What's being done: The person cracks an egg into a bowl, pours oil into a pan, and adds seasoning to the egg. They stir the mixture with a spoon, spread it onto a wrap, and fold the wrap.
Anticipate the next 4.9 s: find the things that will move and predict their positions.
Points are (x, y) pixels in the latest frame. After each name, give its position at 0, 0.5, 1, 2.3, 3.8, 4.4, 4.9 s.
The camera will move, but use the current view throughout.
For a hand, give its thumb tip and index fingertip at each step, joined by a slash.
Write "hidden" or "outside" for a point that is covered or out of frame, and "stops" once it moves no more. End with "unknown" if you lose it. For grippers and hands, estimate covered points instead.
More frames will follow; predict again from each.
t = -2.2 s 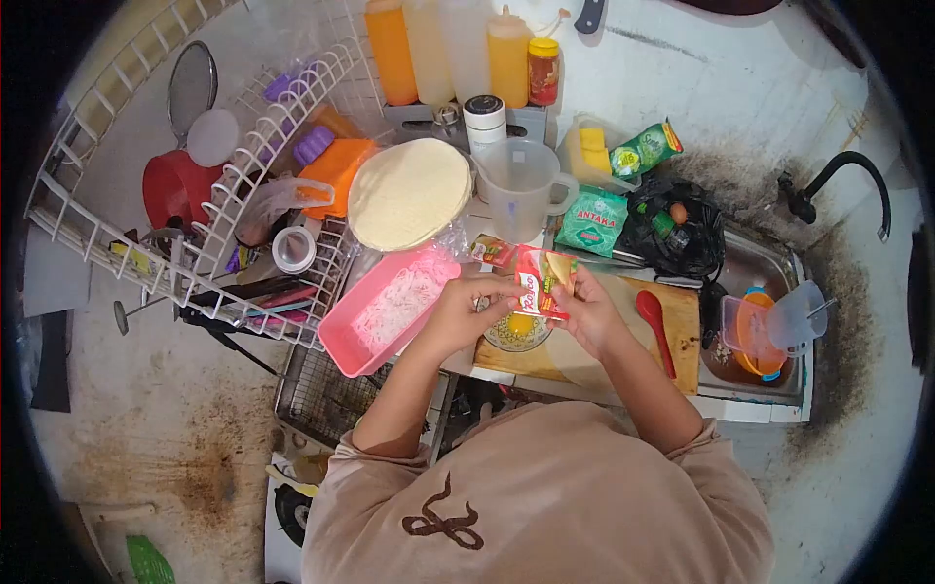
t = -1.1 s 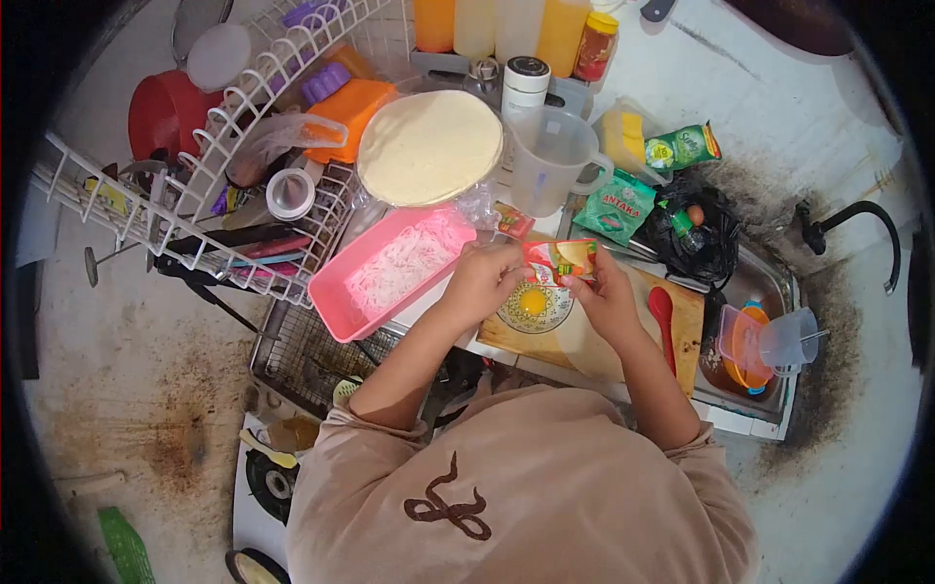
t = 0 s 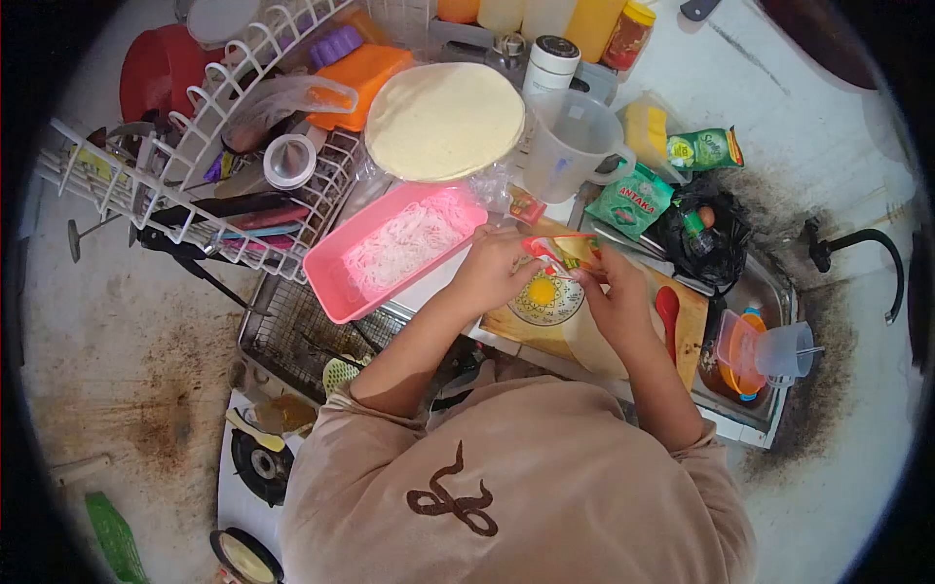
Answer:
red seasoning sachet: (564, 254) (559, 257) (555, 258) (556, 261) (557, 261) (556, 263) (599, 239)
left hand: (538, 266)/(548, 252) (534, 271)/(543, 256) (532, 271)/(536, 261) (531, 276)/(534, 265) (532, 274)/(533, 264) (532, 275)/(537, 262) (566, 240)/(581, 221)
right hand: (575, 273)/(588, 262) (575, 277)/(585, 260) (569, 279)/(581, 265) (569, 283)/(581, 267) (565, 280)/(577, 267) (561, 282)/(575, 268) (592, 259)/(591, 239)

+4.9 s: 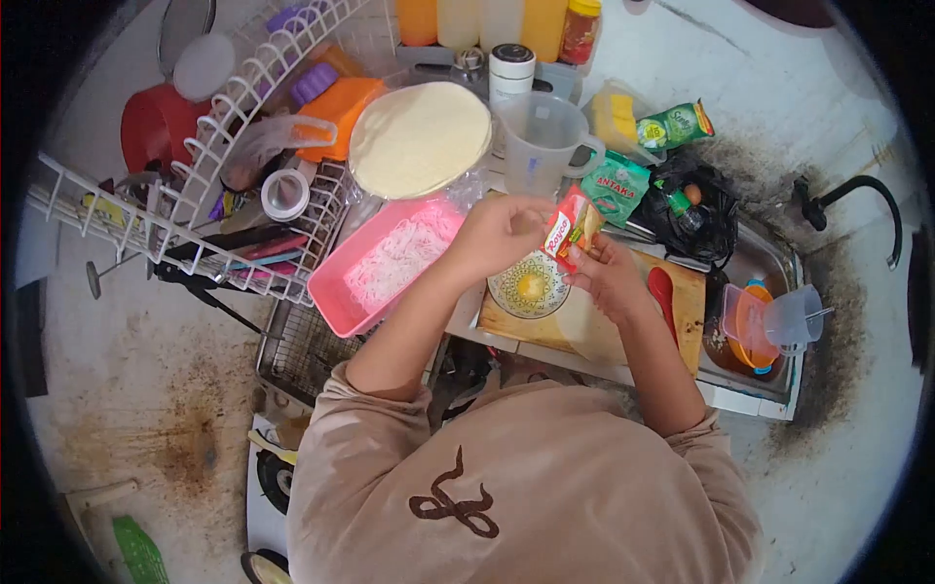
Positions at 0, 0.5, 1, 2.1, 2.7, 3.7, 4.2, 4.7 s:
red seasoning sachet: (573, 228) (689, 279) (780, 337) (790, 291) (622, 226) (512, 215) (505, 205) (505, 205)
red plastic spoon: (663, 296) (663, 296) (663, 296) (663, 296) (663, 296) (663, 296) (663, 296) (680, 285)
left hand: (540, 233)/(552, 213) (645, 252)/(656, 250) (769, 310)/(776, 315) (754, 350)/(767, 312) (635, 372)/(648, 332) (462, 345)/(462, 322) (485, 325)/(478, 301) (451, 311)/(441, 285)
right hand: (569, 248)/(568, 230) (752, 320)/(758, 314) (757, 337)/(763, 331) (791, 296)/(790, 292) (629, 214)/(631, 212) (522, 218)/(524, 208) (695, 287)/(697, 274) (691, 318)/(695, 313)

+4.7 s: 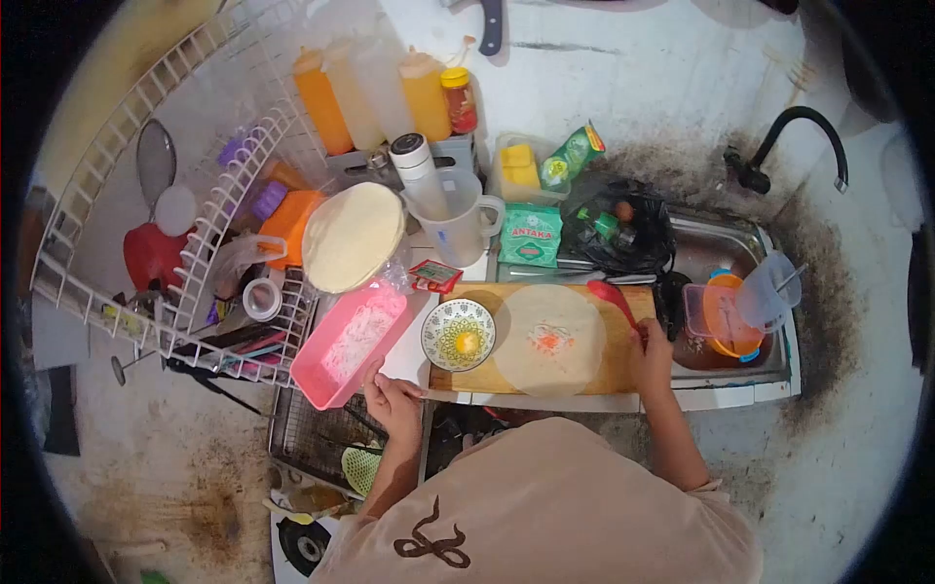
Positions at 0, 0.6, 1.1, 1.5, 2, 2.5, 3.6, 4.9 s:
red plastic spoon: (618, 304) (471, 293) (454, 325) (456, 329) (463, 324) (470, 319) (474, 321) (478, 316)
left hand: (390, 375)/(380, 355) (478, 382)/(409, 325) (474, 372)/(416, 307) (471, 371)/(416, 307) (473, 374)/(417, 308) (479, 376)/(415, 317) (478, 373)/(413, 332) (475, 371)/(412, 332)
right hand: (633, 332)/(637, 326) (519, 258)/(519, 247) (488, 324)/(489, 317) (481, 325)/(481, 320) (493, 306)/(489, 305) (486, 309)/(481, 312) (485, 298)/(478, 306) (488, 301)/(481, 310)

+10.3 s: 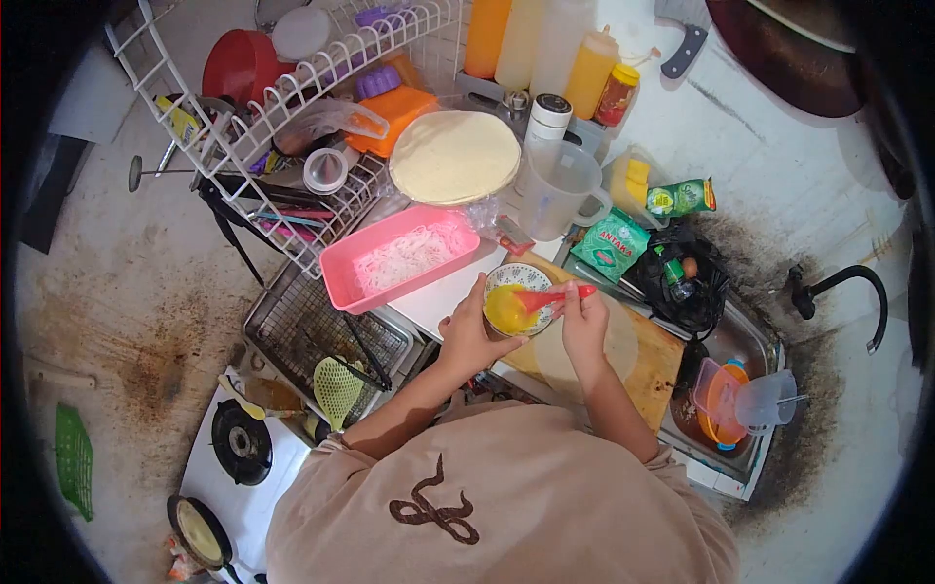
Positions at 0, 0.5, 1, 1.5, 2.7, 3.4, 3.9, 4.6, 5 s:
right hand: (572, 283)/(559, 290) (573, 283)/(558, 288) (572, 282)/(557, 287) (573, 280)/(558, 286) (569, 275)/(556, 278) (553, 284)/(543, 286) (567, 276)/(557, 283) (571, 279)/(558, 288) (567, 272)/(556, 281)

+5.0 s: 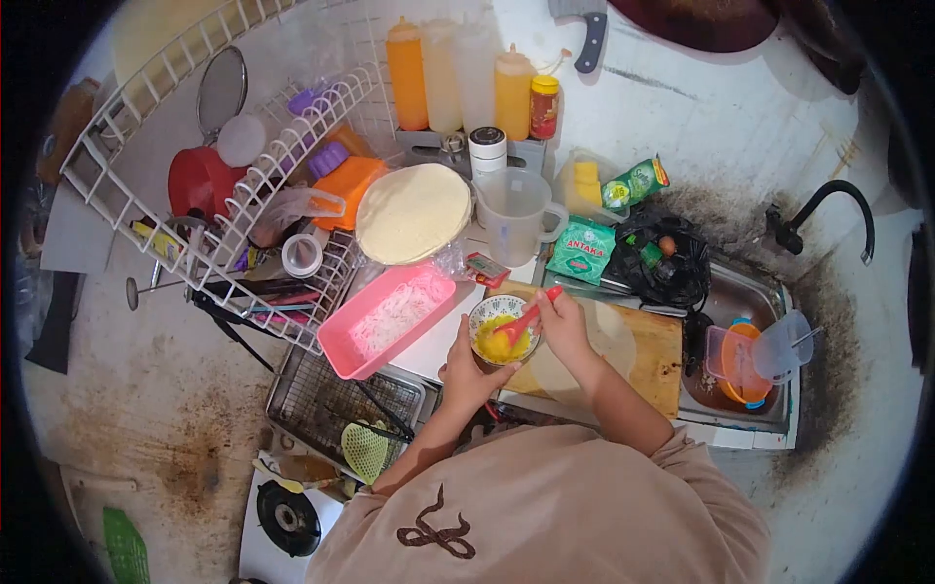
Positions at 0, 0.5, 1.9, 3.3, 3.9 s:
patterned bowl with egg: (503, 330) (504, 330) (503, 329) (541, 339) (549, 334)
red plastic spoon: (527, 315) (527, 315) (529, 315) (586, 341) (591, 336)
left hand: (515, 368)/(462, 319) (515, 368)/(463, 318) (507, 356)/(466, 317) (505, 325)/(512, 304) (517, 329)/(512, 305)
right hand: (539, 292)/(532, 303) (537, 290)/(533, 302) (538, 296)/(531, 306) (609, 343)/(594, 351) (619, 336)/(604, 342)

